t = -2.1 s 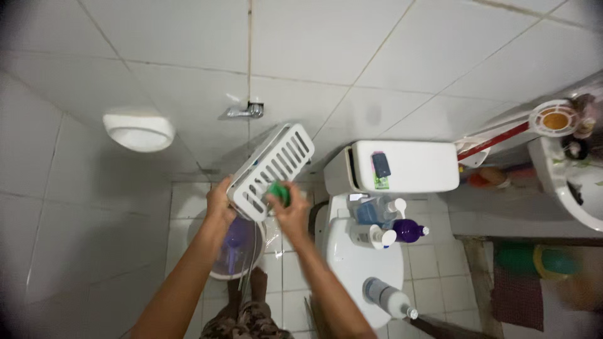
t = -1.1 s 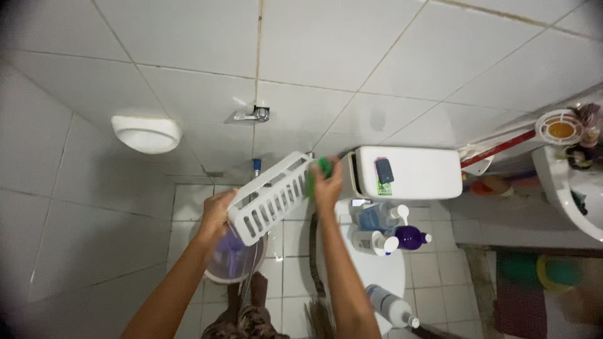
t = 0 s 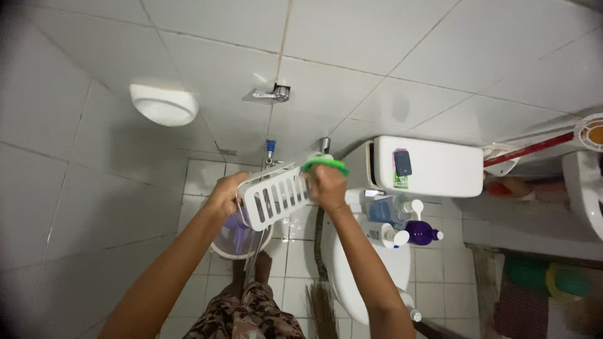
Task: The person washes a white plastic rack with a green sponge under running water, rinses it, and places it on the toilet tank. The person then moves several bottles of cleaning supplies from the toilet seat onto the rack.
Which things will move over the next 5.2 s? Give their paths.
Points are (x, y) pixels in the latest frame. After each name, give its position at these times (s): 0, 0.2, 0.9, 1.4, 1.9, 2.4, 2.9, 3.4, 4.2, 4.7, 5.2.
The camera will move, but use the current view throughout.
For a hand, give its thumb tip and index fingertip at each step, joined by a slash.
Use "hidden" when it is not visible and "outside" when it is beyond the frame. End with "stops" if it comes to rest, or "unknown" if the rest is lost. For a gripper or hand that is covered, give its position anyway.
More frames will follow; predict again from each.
white slotted plastic rack: (278, 195) (296, 187) (305, 171) (312, 160) (298, 160) (304, 149) (293, 157) (291, 170) (279, 186) (287, 192) (294, 178)
green scrub brush: (325, 167) (273, 189) (300, 218) (302, 202) (301, 189) (295, 182) (304, 166) (295, 171) (304, 180) (300, 180) (302, 191)
left hand: (249, 175)/(254, 181) (251, 175)/(257, 181) (258, 166)/(265, 168) (271, 157)/(276, 166) (266, 158)/(266, 172) (275, 154)/(271, 169) (261, 156)/(256, 179) (266, 157)/(266, 179) (285, 168)/(288, 174) (280, 172)/(282, 183) (263, 172)/(273, 170)
right hand: (294, 178)/(296, 179) (272, 193)/(273, 195) (317, 195)/(320, 196) (303, 194)/(307, 198) (305, 175)/(310, 179) (292, 178)/(297, 180) (304, 163)/(306, 159) (277, 179)/(283, 179) (283, 182)/(290, 181) (295, 173)/(302, 176) (299, 189)/(304, 192)

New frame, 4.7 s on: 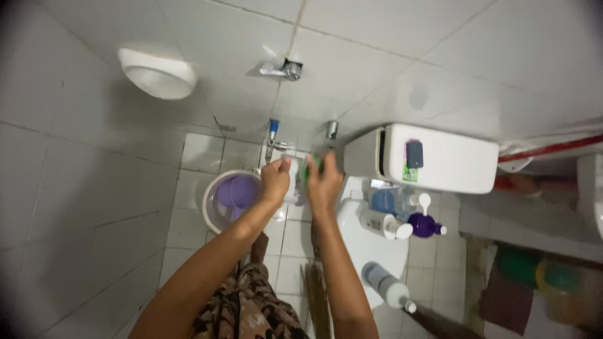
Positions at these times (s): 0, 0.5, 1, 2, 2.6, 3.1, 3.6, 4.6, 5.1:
white slotted plastic rack: (295, 179) (303, 165) (306, 158) (310, 162) (290, 166) (283, 181) (283, 181) (298, 189) (292, 178)
green scrub brush: (311, 169) (312, 181) (308, 183) (312, 176) (326, 183) (322, 185) (340, 191) (352, 185) (316, 180)
left hand: (289, 158)/(290, 169) (271, 156)/(282, 155) (264, 157)/(277, 156) (260, 170)/(269, 170) (239, 178)/(245, 184) (235, 186)/(239, 194) (236, 190)/(236, 192) (265, 180)/(265, 197) (271, 163)/(263, 184)
right hand: (306, 162)/(314, 165) (309, 179)/(314, 182) (306, 177)/(309, 182) (320, 163)/(323, 169) (334, 171)/(336, 179) (331, 173)/(334, 179) (354, 173)/(356, 180) (349, 170)/(353, 176) (305, 173)/(312, 177)

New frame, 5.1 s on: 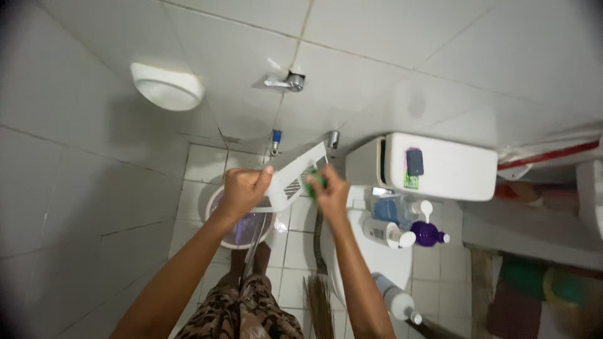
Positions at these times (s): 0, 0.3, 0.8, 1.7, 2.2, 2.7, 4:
white slotted plastic rack: (292, 180) (287, 180) (283, 185) (290, 171) (295, 162) (284, 172) (216, 195)
green scrub brush: (316, 183) (309, 181) (309, 174) (339, 185) (294, 182) (298, 193) (374, 256)
left hand: (271, 165)/(263, 186) (271, 166)/(262, 185) (265, 161)/(262, 181) (232, 167)/(249, 170) (242, 164)/(257, 164) (246, 173)/(268, 172) (174, 202)/(190, 207)
right hand: (305, 176)/(312, 179) (298, 169)/(306, 173) (305, 164)/(312, 168) (357, 166)/(357, 172) (299, 170)/(302, 177) (302, 175)/(307, 184) (322, 246)/(331, 246)

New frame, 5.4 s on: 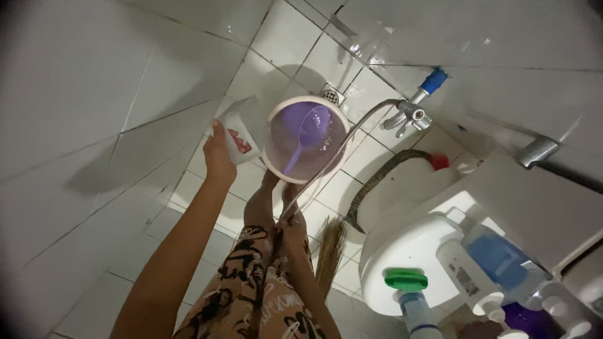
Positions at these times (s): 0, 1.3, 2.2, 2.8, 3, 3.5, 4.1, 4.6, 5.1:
white slotted plastic rack: (241, 131) (297, 95) (330, 71) (348, 76) (358, 72) (384, 97) (362, 126) (358, 113) (369, 154)
flexible metal hose: (344, 143) (354, 157) (358, 231) (362, 231) (365, 253) (366, 258) (367, 296) outside outside
left hand: (215, 120)/(234, 135) (237, 62)/(258, 64) (278, 29)/(293, 44) (340, 137)/(347, 114) (337, 149)/(343, 146) (316, 173)/(344, 165) (299, 191)/(316, 182) (367, 148)/(358, 134) (378, 152)/(378, 139)
right hand: (282, 214)/(284, 206) (298, 208)/(299, 182) (348, 222)/(348, 190) (376, 208)/(377, 180) (362, 221)/(360, 195) (382, 214)/(382, 189) (400, 204)/(401, 177) (365, 211)/(365, 179) (352, 223)/(350, 194)

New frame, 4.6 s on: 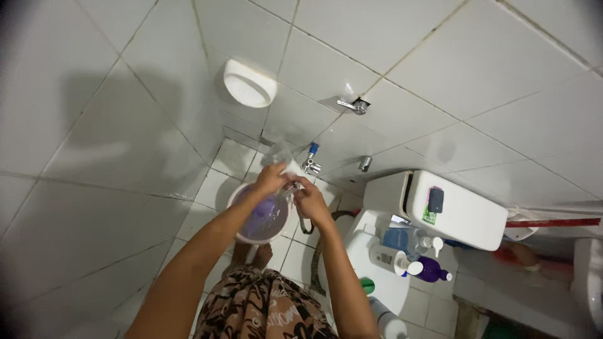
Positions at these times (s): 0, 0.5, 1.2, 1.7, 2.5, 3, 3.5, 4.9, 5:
white slotted plastic rack: (283, 162) (297, 183) (262, 214) (252, 240) (273, 229) (340, 214) (353, 214) stops
green scrub brush: (366, 285) (366, 285) (366, 285) (366, 285) (368, 295) (369, 247) (414, 219) (415, 194) (397, 203)
flexible metal hose: (304, 226) (302, 231) (326, 187) (334, 197) (300, 273) stops
left hand: (293, 177)/(287, 173) (301, 179)/(299, 174) (264, 217)/(261, 212) (252, 244)/(248, 245) (264, 255)/(271, 244) (309, 261)/(320, 261) (349, 208)/(343, 187) (340, 221)/(337, 188) (340, 221)/(340, 188)
right hand: (296, 195)/(292, 182) (293, 204)/(288, 191) (275, 246)/(276, 242) (263, 274)/(261, 268) (361, 296)/(384, 312) (351, 229)/(346, 227) (374, 215)/(375, 209) (361, 184)/(370, 181) (355, 183)/(364, 180)

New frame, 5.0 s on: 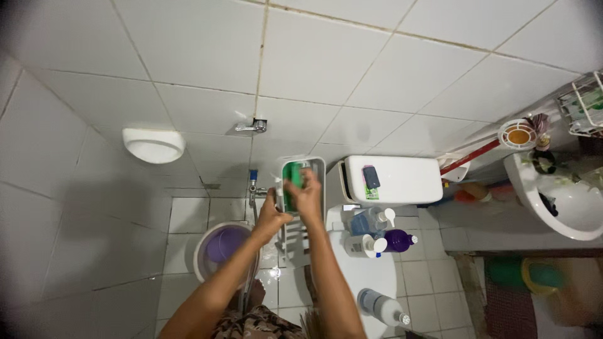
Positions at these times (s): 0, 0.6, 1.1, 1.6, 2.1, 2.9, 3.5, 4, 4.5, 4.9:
white slotted plastic rack: (302, 209) (291, 199) (298, 197) (288, 203) (299, 208) (275, 220) (278, 220) (286, 185) (294, 152) (286, 161)
green scrub brush: (292, 184) (293, 207) (299, 172) (274, 181) (295, 178) (318, 175) (321, 184) (315, 177) (306, 167) (276, 195)
left hand: (292, 216)/(283, 187) (286, 209)/(273, 185) (287, 209)/(274, 182) (274, 200)/(280, 186) (286, 211)/(273, 184) (288, 206)/(273, 190) (290, 208)/(278, 196) (292, 189)/(281, 158) (285, 172)/(269, 141) (265, 168)/(258, 147)
right hand: (288, 177)/(296, 171) (291, 201)/(301, 196) (293, 183)/(299, 178) (269, 183)/(276, 177) (287, 184)/(295, 177) (310, 193)/(301, 185) (305, 197)/(303, 191) (305, 188)/(308, 180) (293, 176)/(301, 161) (277, 198)/(284, 188)

